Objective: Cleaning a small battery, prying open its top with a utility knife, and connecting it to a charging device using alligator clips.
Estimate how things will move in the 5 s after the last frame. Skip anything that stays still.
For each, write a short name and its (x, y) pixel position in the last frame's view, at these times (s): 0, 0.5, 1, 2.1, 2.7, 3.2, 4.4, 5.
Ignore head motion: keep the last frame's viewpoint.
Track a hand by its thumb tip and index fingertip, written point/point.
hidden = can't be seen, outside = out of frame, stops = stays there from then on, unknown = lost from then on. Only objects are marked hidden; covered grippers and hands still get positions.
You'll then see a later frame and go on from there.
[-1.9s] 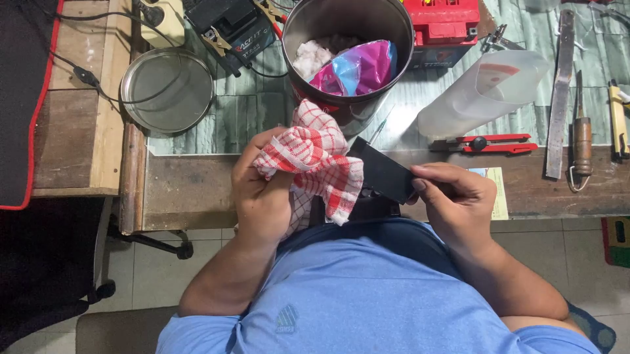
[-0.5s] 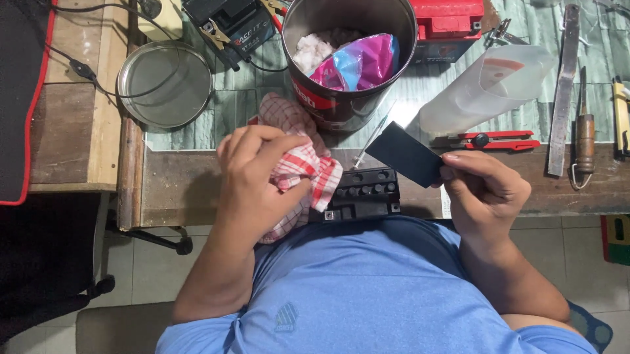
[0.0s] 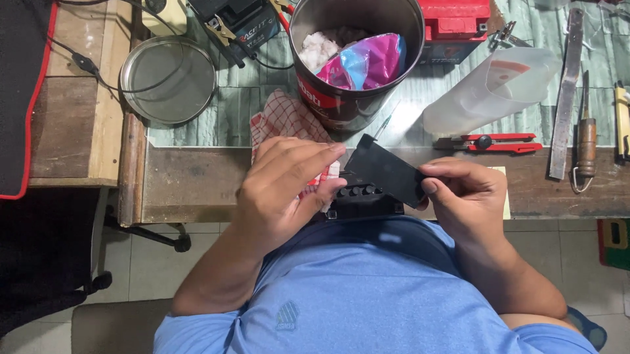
flat black battery cover: (387, 172) (380, 183) (386, 202) (376, 186) (379, 186) (390, 228) (449, 194) (401, 181)
small black battery: (364, 200) (364, 200) (364, 200) (364, 200) (364, 200) (364, 200) (364, 200) (305, 171)
left hand: (341, 181)/(340, 150) (342, 182)/(335, 166) (375, 196)/(394, 183) (364, 176)/(390, 173) (352, 175)/(386, 159) (387, 227)/(383, 185) (392, 244)/(382, 151) (298, 201)/(299, 145)
right hand: (427, 186)/(427, 172) (417, 203)/(419, 193) (401, 209)/(412, 192) (391, 199)/(402, 188) (397, 199)/(407, 188) (413, 241)/(408, 231) (452, 205)/(441, 196) (398, 196)/(424, 163)

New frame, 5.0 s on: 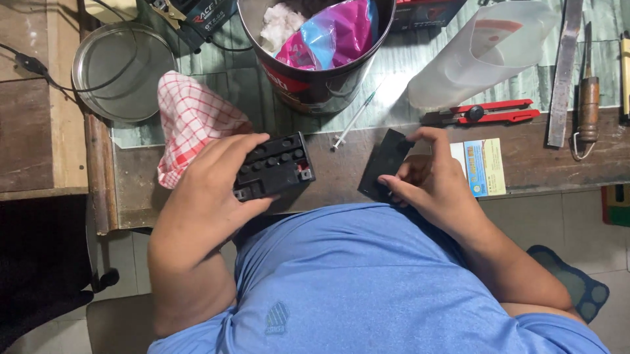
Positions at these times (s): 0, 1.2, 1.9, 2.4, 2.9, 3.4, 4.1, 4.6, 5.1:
flat black battery cover: (385, 165) (383, 160) (381, 148) stops
small black battery: (273, 167) (254, 164) stops
red utility knife: (484, 114) (451, 140) (405, 143) (415, 146) (415, 144) (414, 143) (412, 133) (416, 144) (410, 133)
left hand: (273, 198)/(266, 138) (379, 182)/(390, 162) (381, 189)/(390, 161) (381, 187)/(389, 161) (380, 189)/(390, 160) (379, 185)/(389, 161) (380, 184)/(387, 167) (378, 187)/(383, 169) (378, 191)/(384, 169)
right hand: (382, 182)/(409, 144) (447, 145)/(452, 131) (415, 181)/(399, 146) (416, 179)/(402, 146) (418, 177)/(400, 145) (417, 173)/(398, 143) (414, 171)/(398, 134) (417, 177)/(399, 146) (415, 172)/(398, 135)

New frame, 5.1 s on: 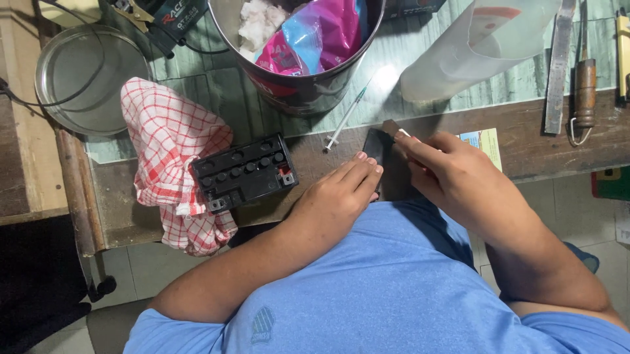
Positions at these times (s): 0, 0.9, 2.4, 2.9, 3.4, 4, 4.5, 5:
flat black battery cover: (375, 150) (375, 152) (374, 150) (375, 153) (363, 150) stops
red utility knife: (408, 137) (415, 146) (410, 141) (438, 152) (449, 196) (427, 208) (422, 205) (423, 201)
left hand: (375, 192)/(380, 169) (373, 191)/(381, 169) (372, 191)/(380, 168) (383, 197)/(377, 175) (348, 180)/(373, 162) (368, 185)/(380, 157) (373, 189)/(380, 159) (373, 190)/(379, 160)
right hand: (413, 171)/(394, 133) (418, 176)/(396, 142) (424, 170)/(388, 139) (427, 169)/(413, 130) (436, 182)/(423, 157) (397, 182)/(403, 162) (394, 182)/(392, 156) (394, 181)/(392, 155)

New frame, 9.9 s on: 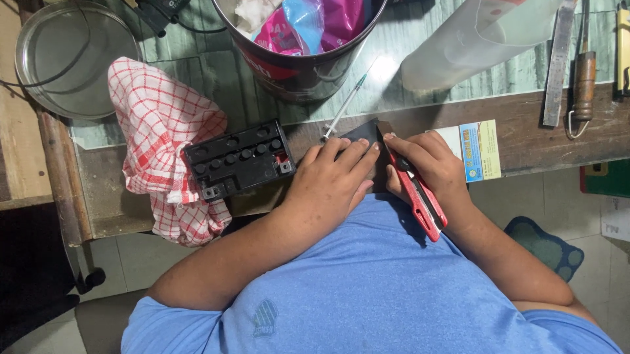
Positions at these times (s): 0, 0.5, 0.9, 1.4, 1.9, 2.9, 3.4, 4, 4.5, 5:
flat black battery cover: (357, 135) (357, 135) (357, 135) (356, 134) (357, 134) (358, 134) (366, 146) (368, 151) (375, 161) (371, 192)
red utility knife: (413, 188) (412, 187) (411, 188) (410, 189) (411, 190) (416, 190) (439, 178) (460, 158) (438, 147) (444, 122)
left hand: (370, 181)/(377, 148) (370, 181)/(377, 148) (370, 181)/(377, 148) (370, 181)/(377, 149) (371, 181)/(377, 148) (371, 181)/(377, 148) (371, 164)/(368, 160) (373, 162)/(363, 131) (386, 173)/(381, 143) (392, 213)/(398, 169)
right hand: (389, 164)/(386, 141) (389, 164)/(387, 142) (385, 167)/(385, 142) (385, 165)/(385, 141) (384, 170)/(385, 142) (389, 163)/(388, 142) (411, 154)/(413, 130) (464, 145)/(457, 117) (451, 143)/(451, 102) (444, 170)/(442, 164)

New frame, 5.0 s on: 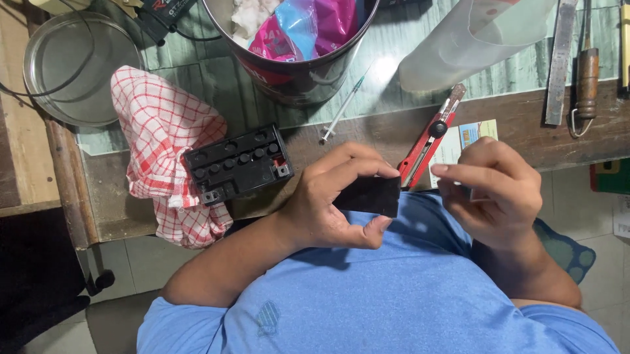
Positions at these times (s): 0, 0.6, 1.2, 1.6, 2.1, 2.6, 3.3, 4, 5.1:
flat black battery cover: (367, 196) (368, 199) (363, 202) (367, 201) (371, 189) (366, 195) (376, 203) (374, 200) (389, 206)
left hand: (388, 216)/(393, 173) (389, 216)/(391, 176) (387, 218)/(380, 177) (388, 214)/(380, 179) (377, 188)/(376, 166) (371, 203)/(358, 171) (371, 205)/(367, 154) (366, 204)/(362, 155) (352, 214)/(379, 191)
right hand: (441, 172)/(439, 167) (407, 196)/(398, 183) (435, 167)/(431, 161) (419, 159)/(414, 135) (383, 182)/(385, 171) (415, 176)/(412, 173) (407, 184)/(413, 184) (424, 191)/(411, 178) (427, 195)/(425, 174)

